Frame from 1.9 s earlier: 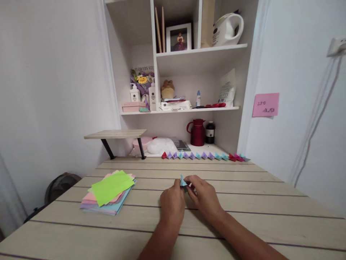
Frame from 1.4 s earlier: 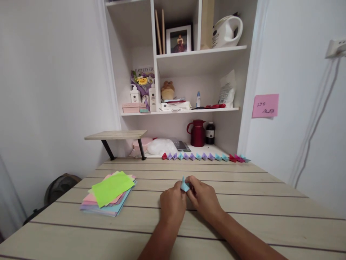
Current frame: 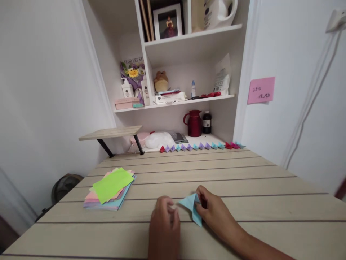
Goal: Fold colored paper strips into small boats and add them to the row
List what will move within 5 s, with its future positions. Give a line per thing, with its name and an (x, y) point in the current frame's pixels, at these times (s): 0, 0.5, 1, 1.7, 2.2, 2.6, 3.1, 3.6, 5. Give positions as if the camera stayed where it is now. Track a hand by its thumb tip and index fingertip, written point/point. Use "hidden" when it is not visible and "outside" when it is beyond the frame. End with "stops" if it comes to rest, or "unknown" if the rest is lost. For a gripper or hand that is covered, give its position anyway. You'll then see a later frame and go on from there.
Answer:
light blue folded paper: (192, 206) (206, 238) outside outside outside outside outside outside (209, 259)
left hand: (169, 209)/(172, 205) (202, 243)/(201, 230) outside/(216, 254) outside/(212, 257) outside outside outside outside outside/(212, 253)
right hand: (199, 204)/(199, 204) (220, 243)/(218, 243) outside/(215, 250) outside/(211, 239) outside/(202, 235) outside/(213, 253) outside (227, 257)/(219, 257) outside/(207, 256)

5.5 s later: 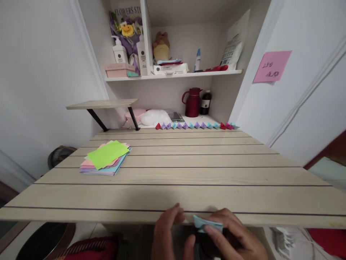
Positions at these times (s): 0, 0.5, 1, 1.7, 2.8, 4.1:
light blue folded paper: (207, 224) (204, 221) (201, 219) (203, 218) (201, 214) (202, 210)

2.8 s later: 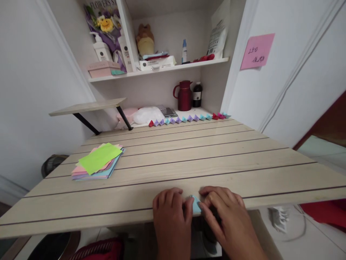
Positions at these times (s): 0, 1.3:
left hand: (186, 199)/(185, 201) (197, 228)/(195, 207)
right hand: (205, 204)/(205, 208) (209, 226)/(203, 201)

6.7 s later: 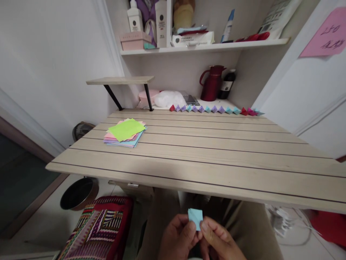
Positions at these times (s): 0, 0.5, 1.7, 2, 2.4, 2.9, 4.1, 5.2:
light blue folded paper: (195, 218) (209, 183) (194, 132) stops
left hand: (194, 223)/(195, 227) (210, 167)/(202, 177) (196, 130)/(192, 132) (190, 133)/(191, 133) (189, 137)/(190, 133) (190, 140)/(191, 140) (192, 136)/(195, 136) (191, 136)/(193, 132)
right hand: (202, 224)/(197, 242) (207, 175)/(200, 189) (195, 132)/(195, 130) (197, 131)/(197, 133) (199, 131)/(198, 133) (197, 136)/(194, 133) (198, 134)/(198, 136) (200, 133)/(198, 136)

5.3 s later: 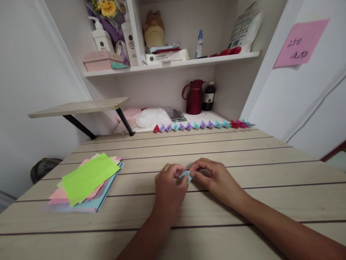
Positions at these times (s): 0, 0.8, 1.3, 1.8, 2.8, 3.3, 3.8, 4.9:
light blue folded paper: (186, 175) (190, 181) (188, 176) (193, 177) (192, 181) (192, 180) (191, 181) (191, 182)
left hand: (184, 176)/(186, 172) (182, 178)/(187, 177) (179, 175)/(183, 176) (183, 177)/(189, 181) (182, 178)/(187, 181) (182, 179)/(188, 182) (178, 182)/(184, 176) (182, 186)/(189, 183)
right hand: (193, 172)/(191, 176) (195, 176)/(192, 179) (191, 176)/(187, 172) (192, 178)/(192, 179) (198, 178)/(193, 177) (195, 180)/(192, 181) (200, 177)/(195, 181) (200, 183)/(193, 183)

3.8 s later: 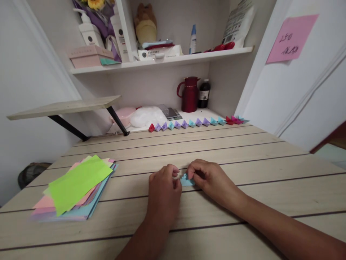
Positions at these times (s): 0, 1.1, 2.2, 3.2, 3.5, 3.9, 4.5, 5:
left hand: (174, 182)/(180, 175) (178, 187)/(185, 183) (184, 190)/(187, 182) (189, 191)/(187, 184) (180, 186)/(185, 184) (179, 185)/(184, 183) (180, 184)/(185, 183) (182, 186)/(187, 185)
right hand: (196, 176)/(191, 180) (196, 182)/(189, 183) (190, 180)/(190, 181) (194, 181)/(188, 182) (188, 180)/(185, 183) (185, 177)/(186, 184) (186, 182)/(186, 187) (193, 182)/(187, 186)

